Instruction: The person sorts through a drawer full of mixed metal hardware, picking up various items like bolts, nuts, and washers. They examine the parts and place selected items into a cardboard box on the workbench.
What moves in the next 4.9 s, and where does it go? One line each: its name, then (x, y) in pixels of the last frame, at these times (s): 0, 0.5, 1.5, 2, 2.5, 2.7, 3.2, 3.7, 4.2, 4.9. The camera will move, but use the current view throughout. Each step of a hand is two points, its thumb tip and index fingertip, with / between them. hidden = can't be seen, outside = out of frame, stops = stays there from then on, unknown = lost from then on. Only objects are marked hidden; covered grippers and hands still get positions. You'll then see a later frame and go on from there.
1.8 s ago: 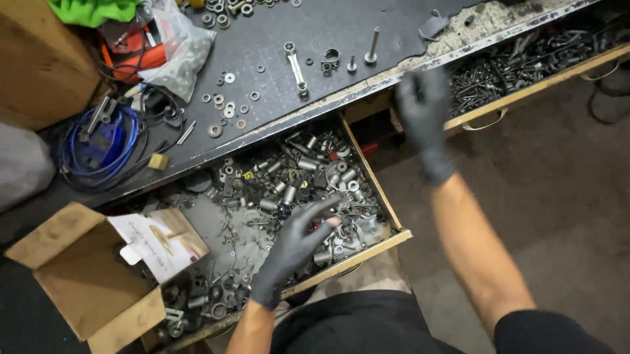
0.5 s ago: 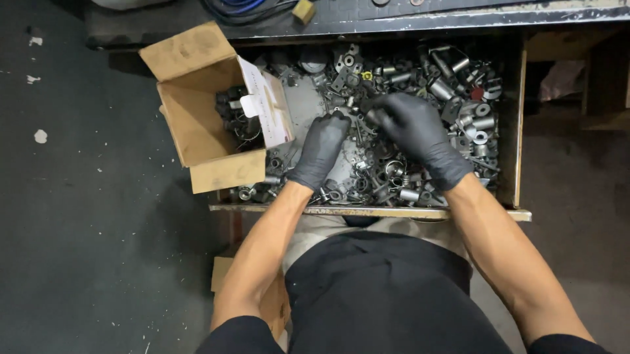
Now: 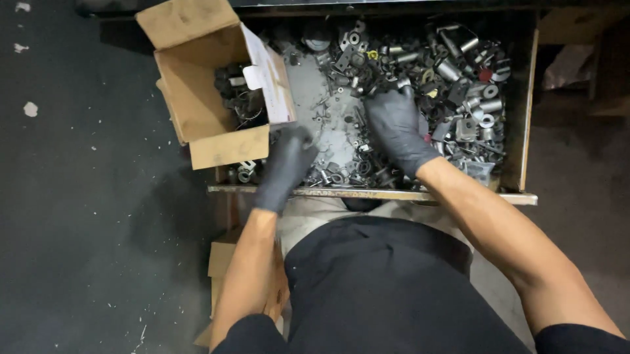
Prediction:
flat-ended silver cylinder: hidden hidden hidden (344, 141) (402, 129) (426, 124) (551, 146) (569, 159) (616, 207) (580, 212)
left hand: (320, 150)/(316, 141) (287, 170)/(278, 176) (337, 154)/(337, 129) (348, 143)/(349, 129) (377, 140)/(389, 129) (376, 135)/(390, 123) (372, 146)/(389, 142) (371, 147)/(389, 145) (370, 148)/(390, 145) (375, 148)/(395, 146)
right hand: (376, 112)/(372, 116) (311, 141)/(307, 136) (359, 113)/(348, 106) (354, 146)/(344, 127) (383, 141)/(385, 135) (418, 132)/(427, 122) (579, 143)/(552, 129) (611, 171)/(569, 147) outside/(618, 188) (604, 230)/(585, 213)

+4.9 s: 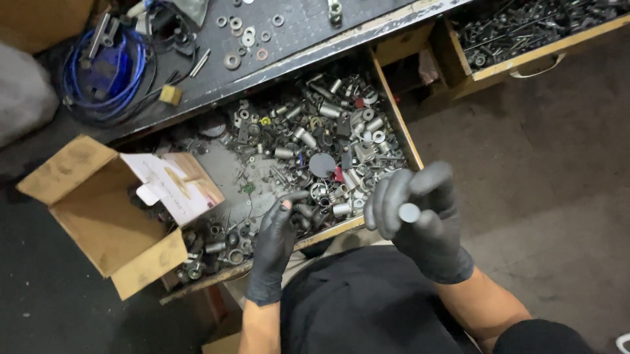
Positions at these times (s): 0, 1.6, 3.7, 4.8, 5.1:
flat-ended silver cylinder: (408, 212) hidden hidden outside outside
left hand: (287, 201)/(306, 190) (316, 219)/(332, 209) (319, 210)/(334, 199) (322, 222)/(339, 208) (323, 220)/(341, 206)
right hand: (424, 222)/(416, 209) outside outside unknown

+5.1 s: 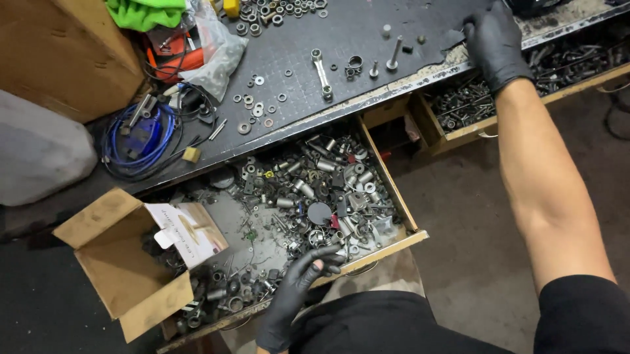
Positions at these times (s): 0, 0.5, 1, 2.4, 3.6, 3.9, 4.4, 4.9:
small green ring: (248, 234) (248, 234) (248, 234) (248, 234) (263, 261) (254, 269) (246, 271) (228, 270)
left hand: (322, 260)/(339, 249) (331, 258)/(347, 247) (327, 263)/(340, 252) (255, 273)/(247, 248) (253, 264)/(273, 253) (245, 263)/(263, 274) (254, 279)/(246, 271) (280, 278)/(277, 256)
right hand: (467, 26)/(466, 22) (462, 55)/(475, 51) (495, 48)/(501, 54) (320, 235)/(317, 232) (320, 229)/(312, 226) stops

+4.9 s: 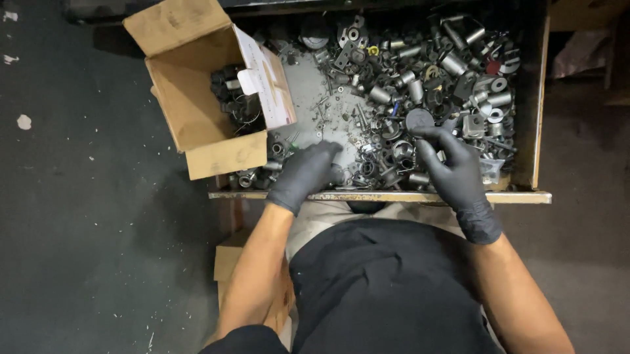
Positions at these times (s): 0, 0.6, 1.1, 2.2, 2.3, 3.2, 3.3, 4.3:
small round steel nut: hidden hidden hidden hidden hidden hidden (309, 159) (332, 146)
left hand: (341, 176)/(344, 152) (328, 177)/(336, 163) (316, 176)/(318, 153) (331, 166)/(337, 160) (330, 167)/(330, 162) (303, 173)/(303, 161) (317, 174)/(314, 159) (336, 152)/(325, 137)
right hand: (418, 143)/(411, 132) (408, 147)/(401, 137) (353, 176)/(350, 160) (347, 115)/(344, 107) (359, 105)/(353, 98) (323, 166)/(320, 153) (324, 154)/(313, 142) (339, 155)/(338, 136)

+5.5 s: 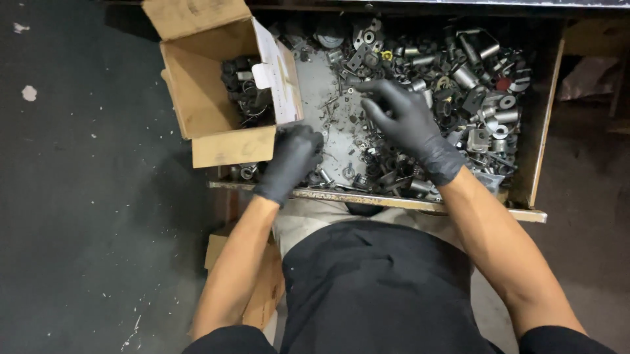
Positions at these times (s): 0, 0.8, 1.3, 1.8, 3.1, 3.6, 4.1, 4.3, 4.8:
left hand: (322, 161)/(320, 149) (324, 151)/(324, 141) (321, 156)/(326, 153) (317, 155)/(316, 158) (251, 122)/(253, 106) (309, 171)/(318, 162) (316, 169)/(312, 157) (313, 173)/(315, 152) (325, 169)/(330, 157)
right hand: (363, 106)/(356, 89) (340, 146)/(332, 128) (292, 135)/(291, 112) (342, 111)/(337, 100) (353, 120)/(346, 109) (347, 123)/(342, 112) stops

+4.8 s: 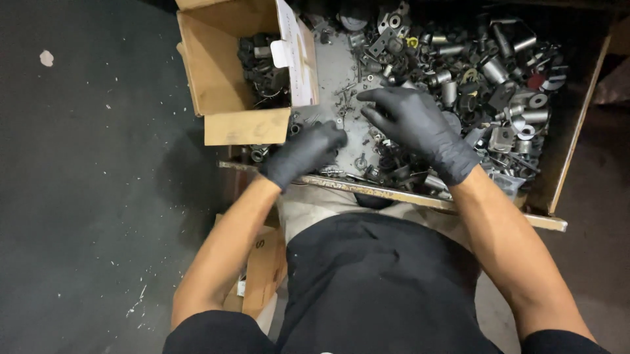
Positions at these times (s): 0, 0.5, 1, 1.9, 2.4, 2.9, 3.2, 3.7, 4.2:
silver metal sleeve: hidden hidden hidden hidden hidden hidden hidden (351, 163) (392, 153)
left hand: (336, 159)/(342, 147) (329, 150)/(337, 135) (316, 158)/(321, 152) (327, 154)/(318, 155) (341, 135)/(333, 122) (324, 164)/(328, 148) (327, 165)/(326, 150) (360, 171)/(358, 154) (354, 164)/(347, 140)
right hand: (362, 114)/(359, 100) (362, 117)/(359, 104) (358, 120)/(356, 107) (362, 121)/(360, 106) (342, 146)/(343, 133) (362, 120)/(369, 112) (366, 115)/(369, 107) (359, 154)/(362, 169) (384, 165)/(388, 147)

